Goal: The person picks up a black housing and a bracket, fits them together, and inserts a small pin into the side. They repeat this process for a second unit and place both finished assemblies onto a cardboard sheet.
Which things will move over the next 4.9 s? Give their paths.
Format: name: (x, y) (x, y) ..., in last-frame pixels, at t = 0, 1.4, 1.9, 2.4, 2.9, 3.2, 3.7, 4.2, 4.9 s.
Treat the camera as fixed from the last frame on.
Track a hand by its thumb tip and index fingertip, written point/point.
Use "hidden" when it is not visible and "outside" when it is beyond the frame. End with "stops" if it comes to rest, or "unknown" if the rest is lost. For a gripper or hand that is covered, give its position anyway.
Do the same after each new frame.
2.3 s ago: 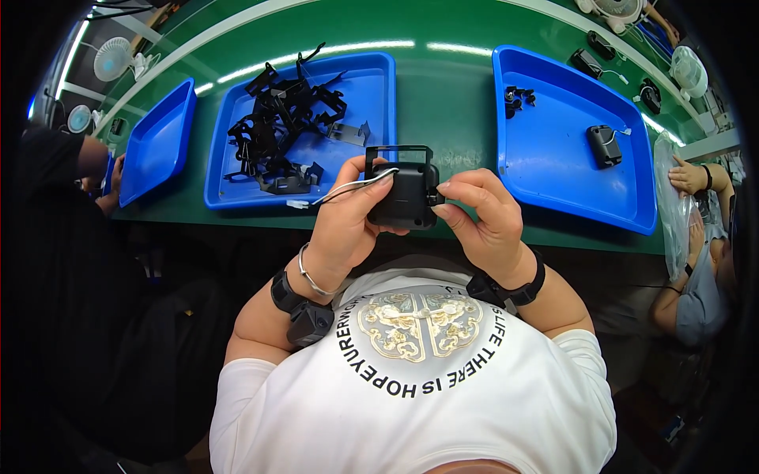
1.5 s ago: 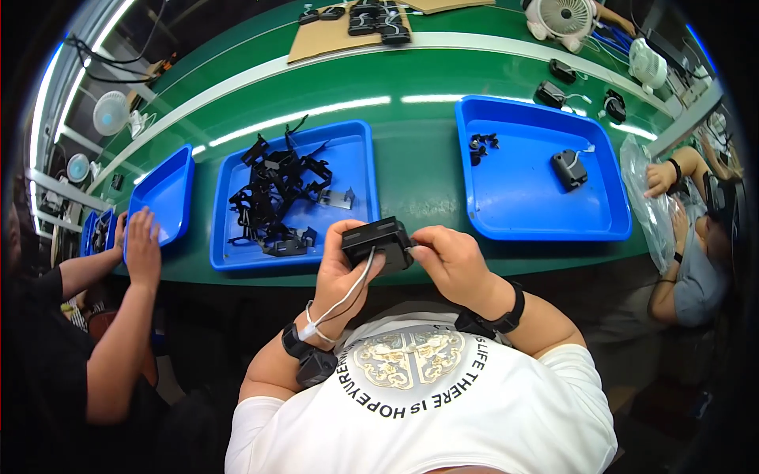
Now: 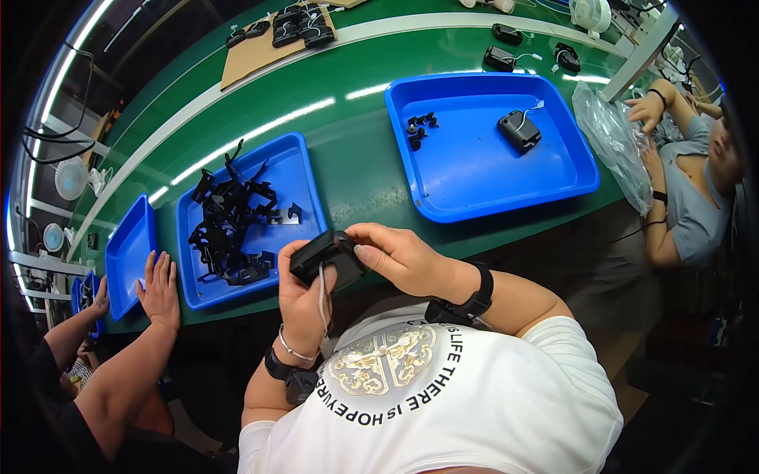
black housing with bracket and white wire: (326, 261) (335, 256) (336, 256) (340, 256) (338, 259) (336, 259) (346, 262) (340, 261) (326, 261)
left hand: (337, 270)/(311, 244) (348, 269)/(323, 243) (343, 269)/(322, 243) (352, 275)/(331, 245) (354, 277)/(334, 248) (349, 274)/(330, 244) (357, 277)/(342, 248) (353, 274)/(336, 247) (338, 277)/(318, 248)
right hand: (358, 245)/(351, 237) (374, 245)/(361, 236) (369, 249)/(353, 234) (368, 250)/(361, 236) (368, 247)/(358, 234) (370, 248)/(361, 236) (373, 249)/(365, 237) (369, 250)/(360, 238) (360, 255)/(348, 243)

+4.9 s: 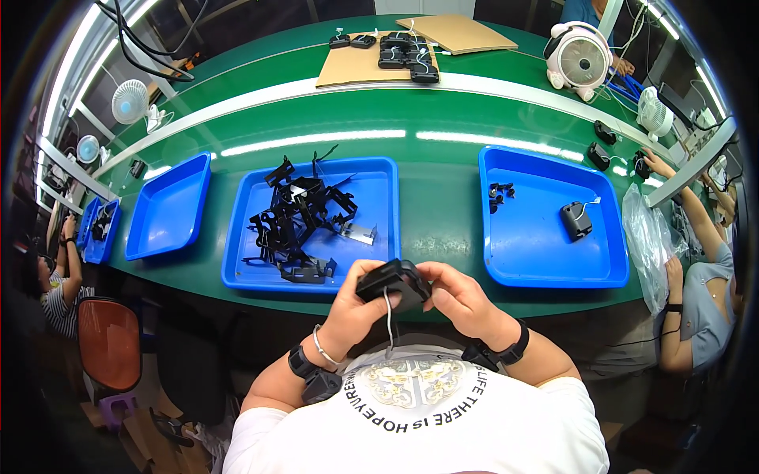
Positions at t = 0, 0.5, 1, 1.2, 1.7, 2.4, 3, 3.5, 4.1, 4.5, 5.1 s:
black housing with bracket and white wire: (394, 286) (389, 292) (385, 291) (383, 289) (403, 285) (384, 288) (400, 284) (393, 279) (393, 279) (415, 239) (465, 116)
left hand: (400, 303)/(390, 272) (393, 307)/(383, 277) (390, 307)/(379, 277) (388, 306)/(378, 276) (398, 301)/(385, 271) (393, 306)/(378, 274) (393, 297)/(380, 259) (364, 279)/(379, 259) (363, 267)/(376, 248) (354, 253)/(363, 225) (308, 300)/(306, 290)
right hand: (429, 290)/(419, 276) (415, 290)/(409, 278) (413, 289)/(406, 275) (411, 289)/(405, 276) (426, 282)/(418, 269) (416, 280)/(402, 266) (430, 285)/(415, 261) (427, 275)/(421, 244) (425, 270)/(413, 247) (446, 212)/(427, 201) (476, 98)/(475, 103)

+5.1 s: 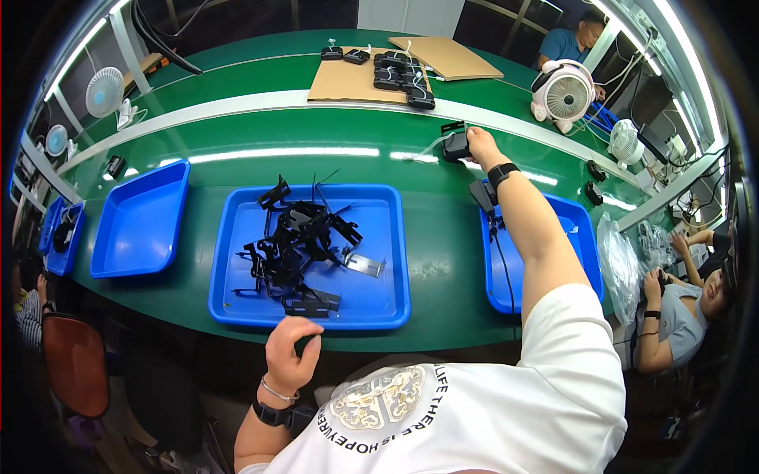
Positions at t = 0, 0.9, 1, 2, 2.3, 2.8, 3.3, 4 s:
black housing with bracket and white wire: (457, 143) (476, 158) stops
black housing with white wire: (420, 100) (410, 102) (401, 112) (338, 365) (339, 364) (336, 347) (365, 351) (364, 326)
black U-shaped bracket: hidden hidden hidden (370, 255) (367, 255) (399, 319) (409, 346) (393, 346)
left hand: (315, 336)/(313, 326) (312, 356)/(318, 332) (323, 350)/(326, 320) (314, 359)/(331, 339) (316, 355)/(331, 336) (317, 339)/(326, 322) (349, 342)/(349, 323) (355, 334)/(357, 312)
right hand: (469, 127)/(466, 131) (407, 119)/(422, 86) (402, 131)/(415, 90) (383, 258)/(382, 243) (380, 255)/(379, 260) (408, 361)/(404, 348) (408, 372)/(412, 368) (389, 351)/(388, 320)

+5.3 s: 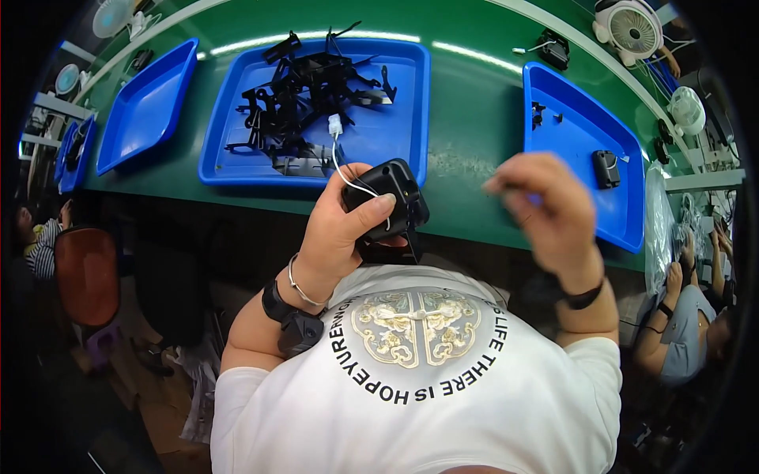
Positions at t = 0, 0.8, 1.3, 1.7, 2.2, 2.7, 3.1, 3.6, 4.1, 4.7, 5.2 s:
black housing with white wire: (385, 199) (389, 245) (394, 232) (397, 238) (397, 259) (397, 263) (385, 253) (387, 245) (391, 236) (402, 216) (404, 202)
black U-shaped bracket: (391, 251) (386, 292) (399, 274) (396, 285) (397, 299) (397, 299) (392, 288) (396, 286) (401, 283) (412, 265) (414, 251)
small black knob pin: hidden (425, 256) (434, 237) (448, 278) (422, 303) (422, 284) (435, 260) (430, 251) (429, 232) (445, 217) (446, 204)
left hand: (386, 198)/(372, 170) (401, 246)/(388, 216) (410, 244)/(391, 199) (410, 240)/(394, 207) (404, 266)/(396, 227) (401, 287)/(395, 233) (391, 266)/(383, 221) unknown
right hand: (517, 187)/(510, 166) (433, 274)/(435, 254) (438, 247)/(444, 232) (443, 281)/(447, 263) (431, 315)/(423, 296) (430, 291)/(424, 277) (443, 266)/(442, 248) (432, 261)/(432, 242) (431, 240)/(435, 229) (450, 214)/(452, 204) (449, 217)/(457, 202)

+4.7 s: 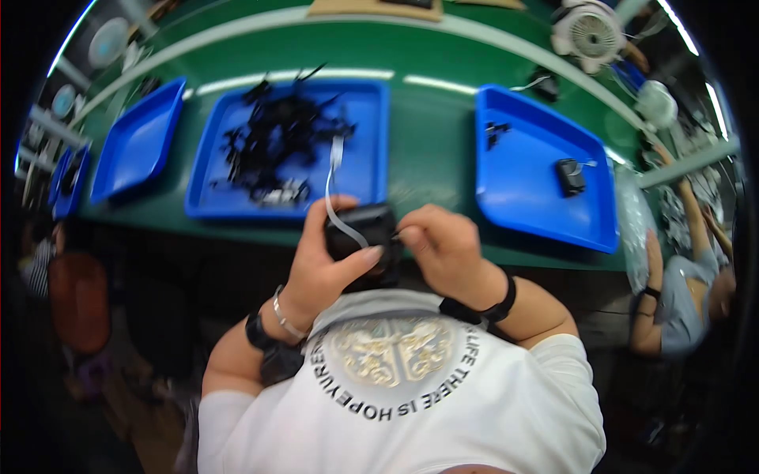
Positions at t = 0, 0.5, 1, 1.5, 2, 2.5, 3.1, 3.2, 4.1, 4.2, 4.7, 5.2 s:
black housing with white wire: (362, 237) (363, 225) (374, 222) (369, 227) (369, 229) (370, 225) (367, 218) (371, 218) (371, 228) (370, 222) (372, 224) (359, 192)
black U-shaped bracket: (374, 281) (376, 269) (383, 267) (376, 272) (377, 272) (379, 266) (382, 257) (385, 260) (391, 267) (380, 265) (386, 266) (396, 216)
small black knob pin: (400, 235) (401, 223) (415, 221) (407, 229) (411, 233) (412, 227) (405, 211) (407, 204) (398, 208) (397, 208) (394, 193) (389, 174)
left hand: (379, 255)/(353, 204) (374, 247)/(353, 196) (389, 238)/(371, 191) (385, 241)/(366, 195) (386, 247)/(367, 199) (385, 244)/(363, 194) (385, 239)/(362, 191) (388, 242)/(364, 194) (383, 253)/(369, 214) (383, 245)/(368, 207) (386, 253)/(370, 215) (381, 211)/(349, 181)
right hand: (404, 231)/(405, 222) (405, 235)/(411, 220) (412, 233)/(422, 221) (404, 226)/(413, 223) (411, 229)/(415, 222) (412, 228)/(418, 219) (405, 213)/(403, 199) (408, 208)/(405, 198) (388, 210)/(386, 200) (397, 210)/(390, 201) (391, 199)/(396, 205) (397, 213)/(392, 173)

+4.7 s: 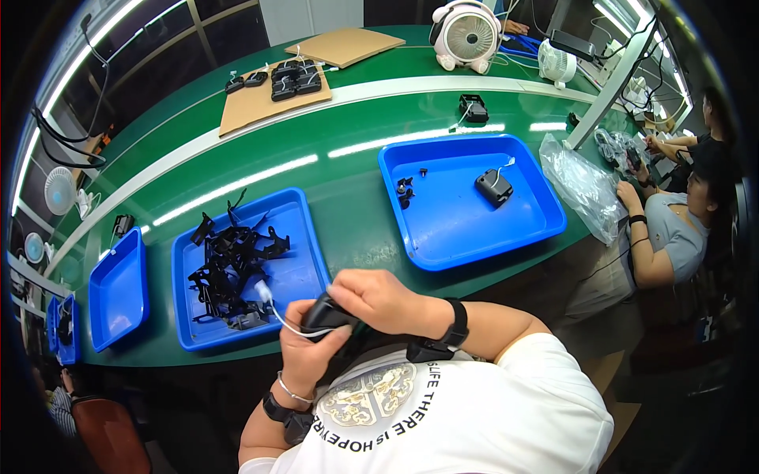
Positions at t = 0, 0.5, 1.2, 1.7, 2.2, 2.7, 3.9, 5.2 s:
black housing with white wire: (328, 315) (305, 296) (284, 295) (283, 294) (284, 296) (287, 299) (299, 301) (339, 354)
black U-shaped bracket: (353, 344) (341, 303) (319, 302) (317, 293) (319, 298) (325, 309) (336, 317) (323, 322)
small black knob pin: (330, 287) (318, 277) (286, 281) (299, 271) (287, 280) (299, 280) (313, 283) hidden
left hand: (349, 334)/(324, 308) (328, 304)/(294, 290) (308, 296)/(275, 290) (306, 296)/(273, 289) (304, 299)/(272, 293) (310, 305)/(278, 298) (323, 308)/(289, 295) (316, 343)/(328, 309)
right hand: (332, 292)/(340, 293) (334, 306)/(321, 274) (330, 352)/(294, 296) (319, 318)/(296, 264) (317, 330)/(292, 285) (316, 290)/(308, 265) (331, 292)/(321, 275) (428, 166)/(421, 159)

